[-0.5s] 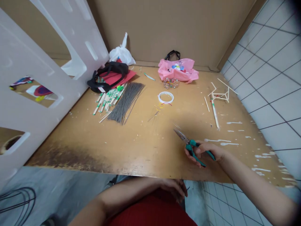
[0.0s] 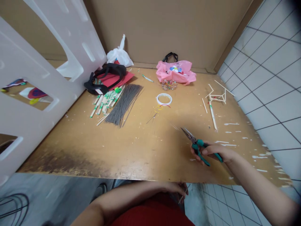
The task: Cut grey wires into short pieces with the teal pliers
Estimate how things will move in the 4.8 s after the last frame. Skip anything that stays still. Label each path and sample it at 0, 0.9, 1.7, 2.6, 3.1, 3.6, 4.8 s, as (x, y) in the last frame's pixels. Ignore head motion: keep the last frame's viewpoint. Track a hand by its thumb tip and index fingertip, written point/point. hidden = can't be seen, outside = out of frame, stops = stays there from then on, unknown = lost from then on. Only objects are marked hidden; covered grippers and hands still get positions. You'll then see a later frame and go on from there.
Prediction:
teal pliers: (198, 144) (181, 123) (185, 121) (188, 120) (190, 120) (189, 119) (187, 119)
short grey wire pieces: (176, 168) (158, 124) (154, 124) (154, 124) (154, 124) (154, 124) hidden
left hand: (190, 198)/(186, 196) (159, 129)/(159, 127) (154, 203)/(156, 212) (149, 121)/(147, 123) (126, 111)/(125, 114) (126, 115)/(126, 117) (133, 110)/(134, 109)
right hand: (204, 154)/(193, 151) (180, 130)/(176, 127) (184, 127)/(180, 124) (185, 125)/(184, 124) (187, 123)/(189, 120) (187, 122)/(191, 117) (157, 125)/(158, 125)

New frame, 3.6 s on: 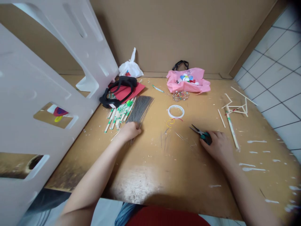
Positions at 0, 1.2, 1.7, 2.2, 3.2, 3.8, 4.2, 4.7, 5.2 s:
long grey wire: hidden (144, 113) (133, 107) (141, 110) (133, 108) (146, 118) (160, 109) (153, 100) (152, 111)
left hand: (138, 130)/(137, 132) (145, 126)/(146, 125) (148, 130)/(147, 130) (149, 134)/(149, 134) (152, 136)/(151, 134) (153, 138)/(156, 135) (155, 139)/(158, 138) (156, 140)/(155, 140) (158, 142)/(156, 139)
right hand: (202, 139)/(206, 133) (170, 142)/(171, 141) (168, 139)/(169, 137) (171, 141)/(170, 138) (159, 145)/(158, 144) (162, 141)/(160, 141) (158, 141)/(159, 140) (158, 144)/(159, 144) (207, 150)/(205, 132)

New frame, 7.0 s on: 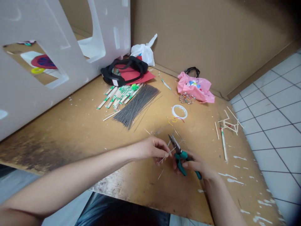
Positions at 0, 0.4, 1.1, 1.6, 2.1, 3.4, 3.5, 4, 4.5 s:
teal pliers: (181, 155) (180, 156) (180, 156) (180, 155) (180, 155) (171, 174) (171, 174) (172, 177) (177, 179)
long grey wire: (180, 144) (180, 142) (178, 143) (178, 144) hidden (182, 136) (180, 138) (162, 109) (166, 116)
left hand: (172, 156)/(171, 156) (171, 156)/(170, 156) (170, 156)/(168, 155) (169, 156)/(168, 155) (168, 157)/(167, 156) (173, 158)/(169, 154) (173, 157)/(169, 153) (167, 139)/(164, 137) (163, 141)/(164, 142)
right hand: (183, 166)/(173, 158) (183, 167)/(173, 159) (179, 165)/(175, 160) (180, 165)/(177, 163) (182, 165)/(179, 162) (178, 184)/(176, 182) (178, 185)/(175, 182) (180, 189)/(170, 183) (185, 192)/(171, 185)

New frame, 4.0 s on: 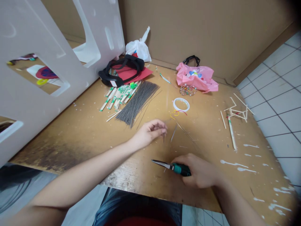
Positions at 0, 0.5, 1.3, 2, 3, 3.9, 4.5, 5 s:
teal pliers: (176, 168) (181, 170) (190, 146) (188, 149) (186, 149) (186, 142) (178, 164) (177, 165)
long grey wire: (161, 104) (166, 110) (175, 121) (177, 136) (178, 141) (198, 125) (177, 135) (175, 134)
short grey wire piece: hidden hidden (168, 140) (170, 148) (170, 151) (163, 155) (170, 142) (171, 143)
left hand: (168, 132)/(165, 131) (165, 135)/(166, 136) (171, 142)/(173, 139) (173, 151)/(176, 148) (172, 154)/(177, 152) (167, 158)/(171, 156) (174, 146)/(174, 144) (176, 148)/(173, 145)
right hand: (186, 180)/(176, 175) (191, 182)/(177, 177) (191, 156)/(184, 150) (190, 159)/(184, 155) (188, 159)/(183, 156) (188, 152)/(186, 149) (186, 174)/(179, 171) (186, 174)/(180, 173)

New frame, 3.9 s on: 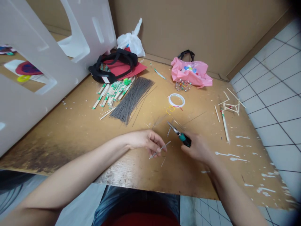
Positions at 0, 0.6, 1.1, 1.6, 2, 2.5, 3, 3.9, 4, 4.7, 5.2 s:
teal pliers: (182, 137) (174, 158) (174, 158) (191, 150) (190, 135) (185, 141) (184, 142) (184, 141) (184, 141) (183, 142) (181, 140)
long grey wire: (193, 119) (173, 130) (171, 129) (168, 130) (165, 130) (173, 134) (175, 137) (175, 137) (175, 137) (175, 136) hidden
short grey wire piece: (160, 149) (166, 137) (167, 138) (165, 135) (164, 132) (167, 143) (168, 146) (168, 146) (168, 145) (168, 145) (166, 143)
left hand: (163, 153)/(167, 151) (170, 141)/(170, 139) (171, 142)/(169, 140) (163, 131)/(161, 133) (167, 135)/(166, 132) (170, 147)/(172, 143) (171, 149)/(174, 146) (170, 149)/(174, 147) (170, 149)/(173, 147) (170, 149)/(172, 146) (168, 148)/(170, 145)
right hand: (184, 146)/(182, 143) (182, 167)/(176, 165) (182, 167)/(177, 166) (197, 165)/(181, 156) (188, 144)/(181, 135) (186, 150)/(181, 147) (185, 151)/(180, 148) (185, 150)/(179, 148) (185, 150)/(179, 147) (184, 150)/(180, 148) (182, 149)/(181, 148)

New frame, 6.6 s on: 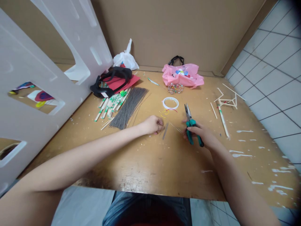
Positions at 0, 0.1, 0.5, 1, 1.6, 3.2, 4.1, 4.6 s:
teal pliers: (191, 123) (192, 122) (191, 120) (188, 121) (189, 122) (173, 126) stops
long grey wire: hidden hidden hidden hidden (132, 109) (132, 93) (133, 93) (144, 88)
left hand: (163, 130)/(163, 128) (158, 127)/(158, 126) (127, 110)/(128, 113) (133, 123)/(130, 121) (133, 120)/(132, 118) (142, 122)/(141, 123) (143, 123)/(142, 122) (152, 129)/(151, 127)
right hand: (188, 128)/(183, 121) (188, 128)/(187, 120) (192, 125)/(195, 118) (192, 125)/(195, 119) (191, 125)/(195, 120) (162, 124)/(165, 127) (162, 124)/(160, 126) (155, 126)/(156, 124)

